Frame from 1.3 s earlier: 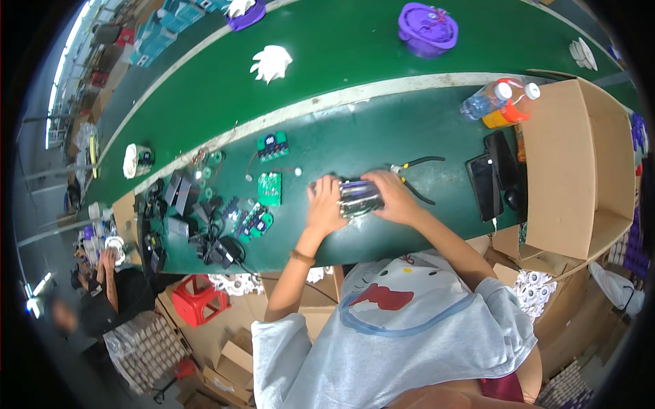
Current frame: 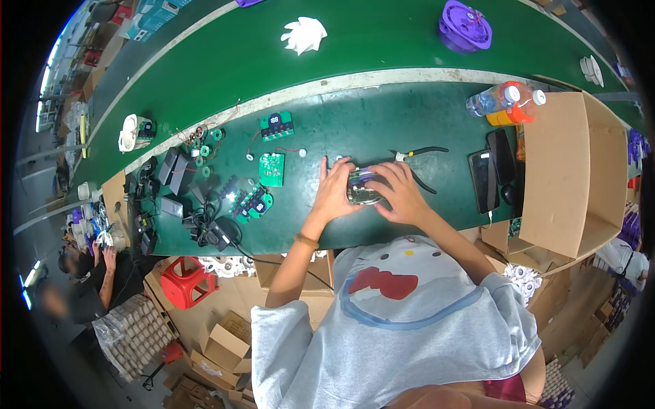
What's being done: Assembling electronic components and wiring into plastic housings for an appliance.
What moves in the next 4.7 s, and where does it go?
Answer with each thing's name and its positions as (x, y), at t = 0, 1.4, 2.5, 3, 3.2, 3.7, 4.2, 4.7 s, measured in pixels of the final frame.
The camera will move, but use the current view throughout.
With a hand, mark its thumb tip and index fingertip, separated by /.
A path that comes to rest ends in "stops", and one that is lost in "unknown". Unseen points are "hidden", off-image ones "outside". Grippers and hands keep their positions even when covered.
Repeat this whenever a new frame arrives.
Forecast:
stack of green circuit boards: (364, 185) (369, 182) (333, 170) (257, 165) stops
purple plastic housing: (465, 28) (465, 28) (503, 35) (508, 38) (510, 40) (493, 13) (374, 141) (363, 150)
white fan impeller: (304, 35) (304, 35) (304, 35) (304, 35) (304, 35) (376, 16) (253, 232) (281, 291)
green circuit board with display: hidden hidden hidden hidden hidden outside (372, 101) (361, 97)
left hand: (362, 202)/(354, 168) (363, 204)/(360, 165) (341, 182)/(317, 161) (256, 169)/(222, 167) (322, 75)/(294, 56) (366, 56)/(351, 30) (247, 250)/(252, 224) (277, 289)/(280, 280)
right hand: (380, 202)/(372, 186) (388, 183)/(384, 173) (509, 34)/(528, 41) (512, 47)/(503, 48) (519, 51)/(510, 52) (508, 25)/(495, 14) (407, 120)/(391, 100) (390, 138)/(384, 122)

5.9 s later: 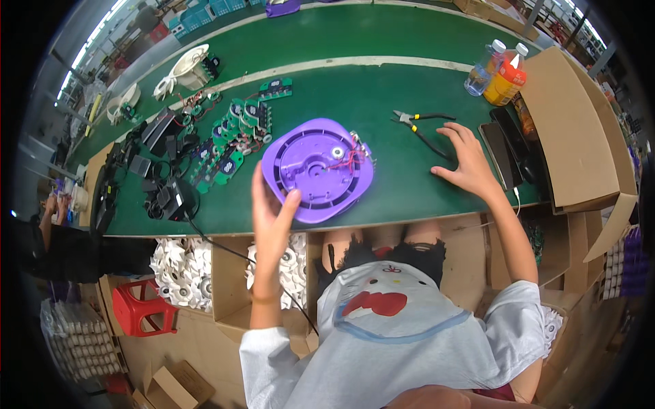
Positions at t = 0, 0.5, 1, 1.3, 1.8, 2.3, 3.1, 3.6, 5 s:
purple plastic housing: (317, 170) (345, 169) stops
yellow and black cutting pliers: (416, 123) (416, 123) (431, 145) (432, 198) (395, 212) (392, 214) (392, 210) (391, 215) (384, 220)
green circuit board with display: (362, 146) (330, 219) (344, 222) (348, 247) (345, 264) (342, 271) (342, 272) (338, 270) (350, 268)
left hand: (286, 191)/(262, 163) (293, 99)/(298, 90) (342, 232)/(311, 213) (346, 248)/(314, 222) (347, 265)/(339, 251) (345, 269)/(338, 251) (347, 270)/(338, 255) (344, 267)/(335, 248) (341, 265)/(335, 238)
right hand: (438, 170)/(442, 132) (434, 150)/(431, 126) (448, 162)/(450, 153) (446, 233)/(457, 214) (418, 246)/(431, 232) (414, 249)/(430, 235) (413, 246)/(429, 231) (411, 251)/(426, 233) (408, 258)/(417, 246)

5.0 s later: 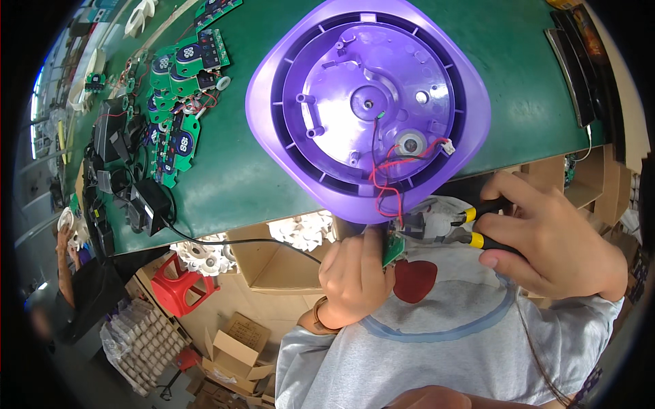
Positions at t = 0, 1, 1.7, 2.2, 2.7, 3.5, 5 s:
purple plastic housing: (368, 106) (368, 106) (368, 106) (376, 81) outside hidden hidden
yellow and black cutting pliers: (458, 227) (495, 142) (523, 116) (543, 95) (518, 94) (518, 87) (502, 161)
green circuit board with display: (392, 246) (344, 213) (194, 133) (201, 139) stops
white plastic housing: outside outside outside outside outside outside (394, 59)
green circuit board with display: hidden hidden outside outside outside outside (415, 200)
left hand: (382, 252)/(369, 223) (349, 267)/(311, 190) (189, 147)/(168, 131) (406, 186)/(371, 101) unknown
right hand: (484, 270)/(494, 242) (514, 188)/(530, 170) (538, 155)/(540, 136) (542, 117)/(553, 109) (520, 121)/(530, 111) (520, 115)/(530, 106) (529, 193)/(545, 161)

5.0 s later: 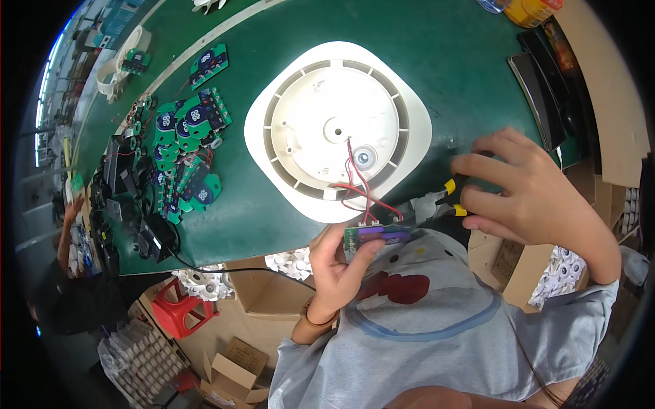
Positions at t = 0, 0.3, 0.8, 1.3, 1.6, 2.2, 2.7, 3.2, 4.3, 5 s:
yellow and black cutting pliers: (442, 203) (441, 204) (442, 218) (445, 214) (441, 211) (458, 226) (431, 224) (435, 216) (440, 216) (456, 167)
green circuit board with display: (377, 237) (374, 237) (376, 240) (375, 244) (373, 245) (372, 248) (383, 238) (379, 226) (396, 236) (250, 263)
left hand: (379, 243)/(367, 215) (378, 241)/(365, 217) (376, 242)/(364, 221) (375, 247)/(364, 229) (376, 248)/(363, 229) (383, 249)/(369, 232) (376, 238)/(368, 223) (373, 232)/(360, 222) (385, 235)/(378, 223) (214, 312)/(206, 221)
right hand: (470, 229)/(486, 198) (470, 230)/(486, 200) (459, 237)/(468, 223) (469, 235)/(478, 215) (466, 233)/(474, 210) (479, 254)/(487, 230) (456, 248)/(465, 229) (461, 239)/(467, 225) (464, 227)/(477, 207) (484, 198)/(495, 185)

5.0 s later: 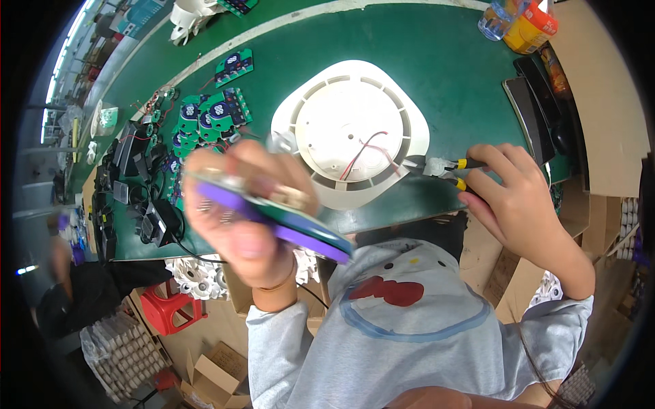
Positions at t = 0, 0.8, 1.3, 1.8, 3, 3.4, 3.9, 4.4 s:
yellow and black cutting pliers: (449, 170) (466, 94) (462, 96) (466, 87) (453, 95) (454, 92) (454, 82) (459, 92)
white plastic housing: (350, 135) (358, 78) outside stops
green circuit board with display: (272, 217) (201, 151) stops
white fan impeller: hidden outside outside (304, 23) hidden hidden hidden hidden
white plastic ring: (191, 11) (191, 11) (191, 11) (191, 11) outside outside (284, 151) (284, 151)
white plastic housing: outside outside outside outside outside outside (383, 136) (383, 136)
green circuit board with display: (237, 5) (237, 5) (237, 5) (237, 5) (237, 5) (345, 2) (336, 172) (336, 172)
white fan impeller: (181, 34) (181, 34) (181, 34) (181, 34) (181, 34) (181, 34) (181, 34) outside
left hand: (247, 231)/(251, 164) (368, 142)/(370, 112) outside (298, 70)/(314, 48) outside outside (250, 29)/(222, 43) (258, 2)/outside
right hand: (474, 199)/(483, 186) (469, 115)/(481, 107) (465, 118)/(476, 109) (473, 106)/(477, 101) (460, 118)/(470, 108) (461, 114)/(470, 105) (464, 103)/(472, 97) (466, 113)/(476, 106)

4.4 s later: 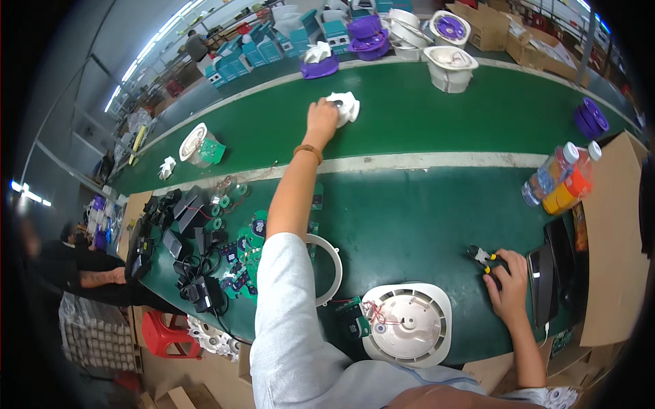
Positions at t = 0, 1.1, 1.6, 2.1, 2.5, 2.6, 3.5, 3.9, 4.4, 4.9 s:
yellow and black cutting pliers: (485, 260) (537, 277) (457, 375) (432, 378) (428, 379) (425, 379) (415, 388) (414, 387) (446, 365) (465, 362)
white plastic housing: (406, 324) (406, 324) (406, 324) (404, 317) (403, 309) stops
green circuit board with display: (353, 319) (353, 319) (382, 362) (381, 383) (380, 381) (384, 381) (380, 382) (382, 382) (371, 387) (308, 380)
left hand: (334, 120)/(333, 112) (293, 376)/(279, 353) (390, 368)/(395, 346) (380, 389)/(384, 376) (385, 387)/(385, 377) (388, 387)/(388, 377) (368, 379)/(372, 374) (371, 379)/(373, 374) (369, 394)/(378, 377) (311, 382)/(324, 373)
right hand: (486, 279)/(496, 274) (536, 291)/(533, 280) (458, 393)/(463, 379) (440, 392)/(446, 382) (432, 393)/(439, 382) (429, 396)/(434, 386) (420, 406)/(427, 398) (420, 406)/(426, 397) (441, 389)/(448, 383) (466, 377)/(471, 373)

